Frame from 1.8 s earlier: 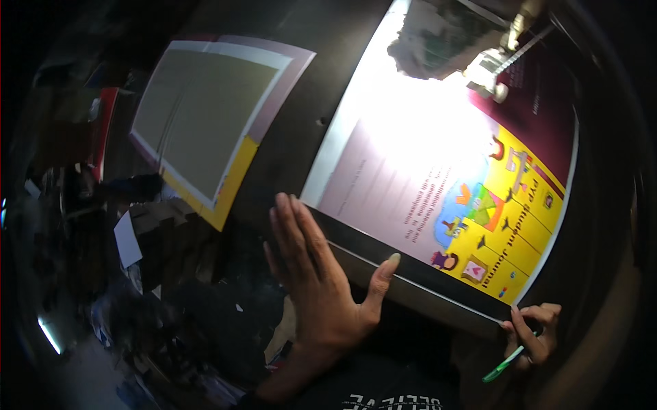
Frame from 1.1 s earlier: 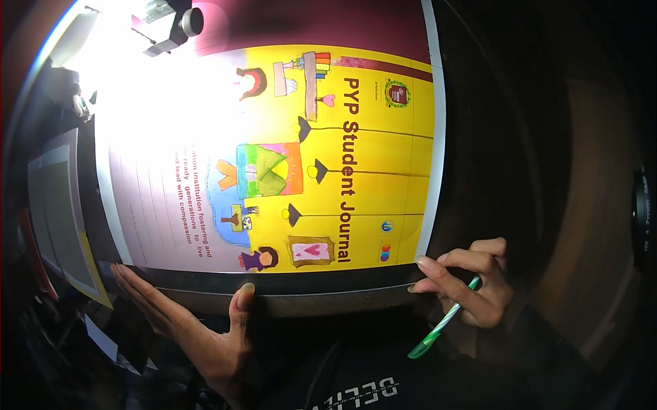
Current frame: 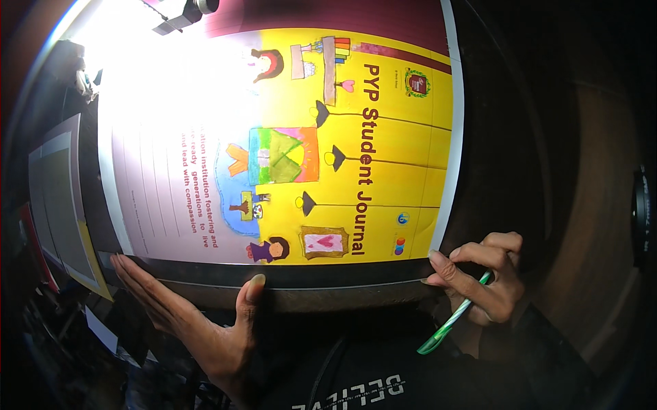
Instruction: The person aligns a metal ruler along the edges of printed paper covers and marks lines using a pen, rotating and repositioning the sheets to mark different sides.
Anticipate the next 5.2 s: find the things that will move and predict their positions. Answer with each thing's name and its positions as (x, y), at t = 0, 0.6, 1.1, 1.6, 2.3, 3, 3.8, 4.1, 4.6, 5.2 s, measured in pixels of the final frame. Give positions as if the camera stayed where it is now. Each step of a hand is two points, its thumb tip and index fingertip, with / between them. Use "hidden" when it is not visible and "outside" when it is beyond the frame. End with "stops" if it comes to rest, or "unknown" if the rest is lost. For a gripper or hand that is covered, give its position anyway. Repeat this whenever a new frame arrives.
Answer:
metal ruler: (287, 275) (282, 271) (233, 267) (223, 262) (217, 265) (265, 271) (294, 272) (292, 271) (264, 270) (228, 268)
green and white pen: (456, 316) (509, 297) (222, 194) (190, 209) (197, 210) (473, 236) (480, 243) (478, 245) (486, 241) (166, 222)
right hand: (425, 283)/(429, 261) (479, 267)/(482, 240) (202, 253)/(192, 235) (181, 247)/(172, 232) (185, 247)/(174, 230) (373, 269)/(410, 225) (397, 263)/(425, 251) (398, 262)/(426, 251) (390, 260)/(419, 251) (158, 257)/(132, 248)

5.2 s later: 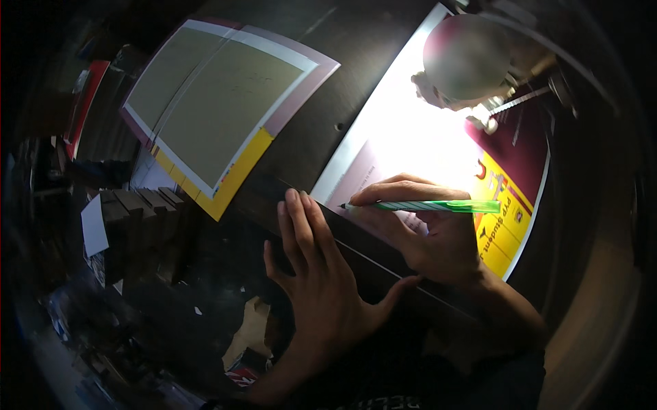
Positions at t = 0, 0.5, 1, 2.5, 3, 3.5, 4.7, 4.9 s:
yellow and maroon printed journal cover sheet: (452, 138) (452, 138) (452, 138) (452, 138) (456, 149) (380, 178) (414, 264) (415, 267)
metal ruler: (385, 256) (377, 248) (412, 274) (408, 286) (544, 231) (526, 153) (475, 255) (469, 262)
green and white pen: (423, 206) (407, 203) (496, 294) (505, 299) (536, 381) (548, 220) (562, 273) (540, 307)
left hand: (397, 278)/(305, 199) (398, 282)/(312, 199) (383, 270)/(307, 191) (368, 278)/(297, 227) (375, 127)/(362, 69) (315, 270)/(313, 274) (388, 253)/(414, 229) (389, 257)/(417, 235)
right hand: (367, 218)/(359, 198) (349, 208)/(346, 195) (453, 294)/(454, 283) (498, 298)/(509, 276) (536, 364)/(535, 369) (535, 221)/(556, 210) (536, 267)/(550, 265) (518, 287)/(539, 267)

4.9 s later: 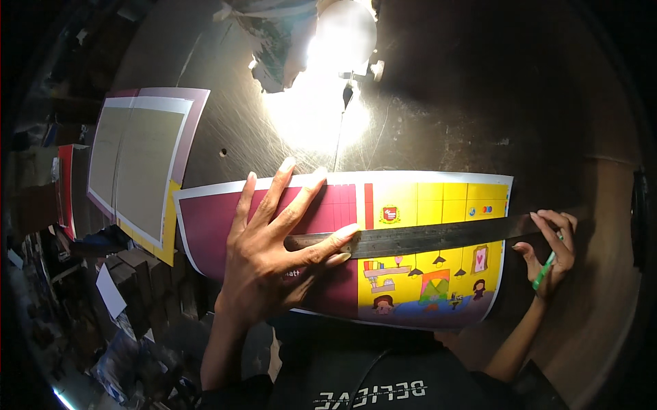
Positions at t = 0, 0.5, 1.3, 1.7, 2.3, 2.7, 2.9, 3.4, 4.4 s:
metal ruler: (436, 237) (430, 244) (425, 245) (431, 252) (430, 253) (421, 244) (429, 246) (459, 238) (456, 250)
green and white pen: (547, 264) (545, 268) (543, 274) (543, 274) (545, 272) (544, 269) (548, 276) (530, 274) (533, 275)
right hand: (515, 245)/(535, 215) (520, 240)/(536, 216) (521, 241)/(535, 219) (523, 239)/(535, 219) (525, 239)/(536, 219) (524, 235)/(535, 219) (528, 238)/(539, 222) (503, 246)/(518, 223) (504, 252)/(516, 230)

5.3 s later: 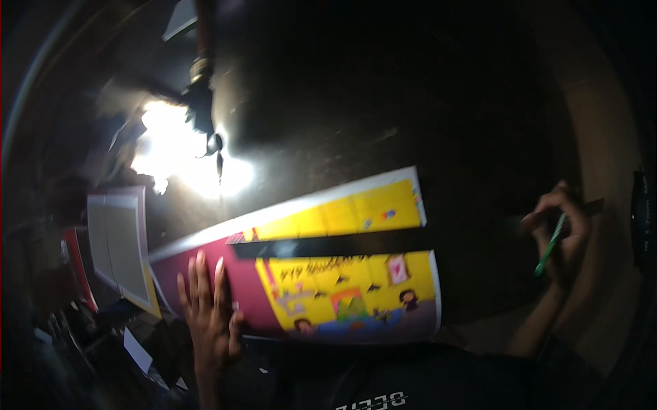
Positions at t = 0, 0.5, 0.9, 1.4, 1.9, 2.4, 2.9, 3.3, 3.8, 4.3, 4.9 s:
yellow and maroon printed journal cover sheet: (277, 282) (255, 231) (263, 218) (263, 218) (263, 218) (263, 218) (263, 218) (263, 218) (258, 217) (314, 233) (294, 253)
metal ruler: (411, 240) (398, 281) (359, 298) (359, 300) (358, 300) (389, 298) (386, 301) (383, 302) (390, 302) (542, 159) (517, 125)
green and white pen: (551, 243) (505, 259) (475, 310) (468, 318) (465, 318) (457, 320) (456, 320) (455, 320) (495, 291) (587, 259) (593, 256)
left hand: (240, 309)/(219, 266) (207, 268)/(208, 238) (274, 323)/(274, 304) (274, 321)/(276, 304) (276, 322)/(277, 305) (256, 320)/(254, 309) (243, 318)/(245, 308) (239, 316)/(243, 307) (193, 287)/(186, 264) (320, 243)/(360, 209) (259, 273)/(218, 204)
right hand: (529, 212)/(541, 216) (465, 250)/(501, 244) (440, 290)/(462, 254) (439, 290)/(454, 263) (436, 291)/(451, 263) (417, 299)/(430, 278) (416, 304)/(425, 284) (415, 302)/(426, 283) (472, 277)/(498, 258) (587, 225)/(592, 239) (591, 222)/(590, 242)

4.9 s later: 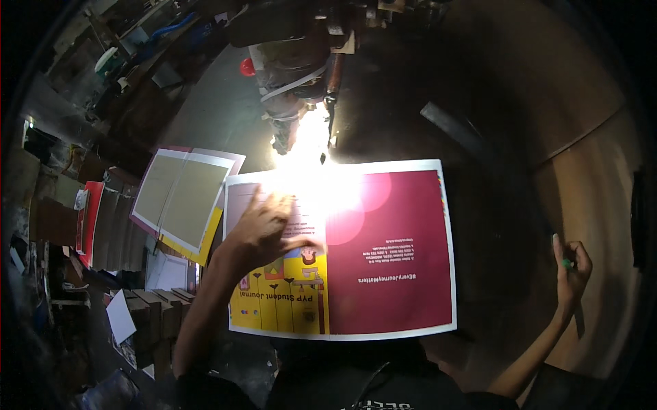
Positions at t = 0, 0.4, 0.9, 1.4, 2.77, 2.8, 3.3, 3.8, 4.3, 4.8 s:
yellow and maroon printed journal cover sheet: (334, 251) (331, 275) (330, 275) (329, 274) hidden hidden (315, 263) (314, 267) (310, 259) (310, 259)
metal ruler: (503, 176) (473, 183) (468, 184) (464, 182) (433, 217) (433, 218) (392, 243) (381, 250) (377, 253) (379, 255)
green and white pen: (567, 263) (551, 240) (547, 246) (549, 251) (513, 222) (513, 222) (491, 240) (477, 268) stops
left hand: (309, 251)/(289, 195) (314, 272)/(275, 221) (320, 230)/(284, 196) (325, 236)/(283, 197) unknown
right hand: (560, 237)/(563, 254) (535, 221)/(541, 236) (533, 226)/(538, 240) (535, 228)/(541, 242) (493, 212)/(507, 219) (493, 212)/(508, 219) (458, 231)/(481, 225) (448, 255)/(461, 232) (450, 255)/(459, 234) (455, 257)/(464, 236)

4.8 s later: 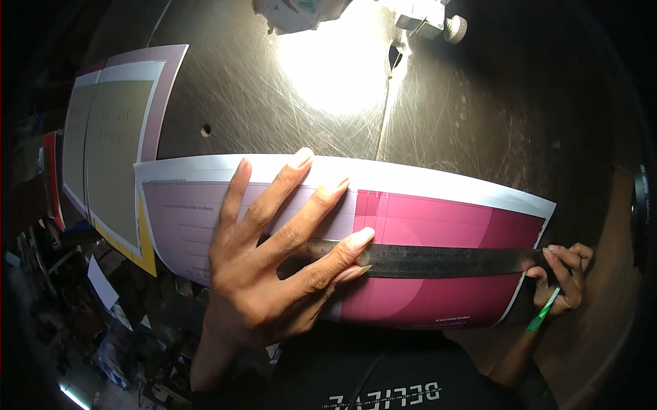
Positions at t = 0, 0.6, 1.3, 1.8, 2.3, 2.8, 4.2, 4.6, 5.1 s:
yellow and maroon printed journal cover sheet: (354, 272) (354, 272) (354, 272) (354, 272) (354, 272) (354, 272) (337, 234) (336, 132) (361, 137)
metal ruler: (452, 261) (481, 264) (438, 264) (439, 272) (438, 271) (442, 272) (473, 248) (501, 178) (469, 264)
green and white pen: (545, 309) (600, 284) (578, 238) (579, 248) (579, 254) (580, 251) (553, 267) (592, 251) (571, 279)
left hand: (352, 276)/(360, 241) (339, 267)/(337, 239) (301, 257)/(286, 224) (308, 264)/(282, 228) (303, 262)/(276, 226) (311, 264)/(285, 230) (253, 269)/(249, 192) (257, 88)/(246, 66) (339, 261)/(360, 239)
right hand: (527, 272)/(546, 251) (589, 284)/(584, 253) (533, 265)/(548, 254) (534, 267)/(550, 251) (527, 270)/(548, 256) (530, 263)/(549, 250) (543, 264)/(561, 256) (588, 230)/(589, 244) (542, 250)/(560, 246)

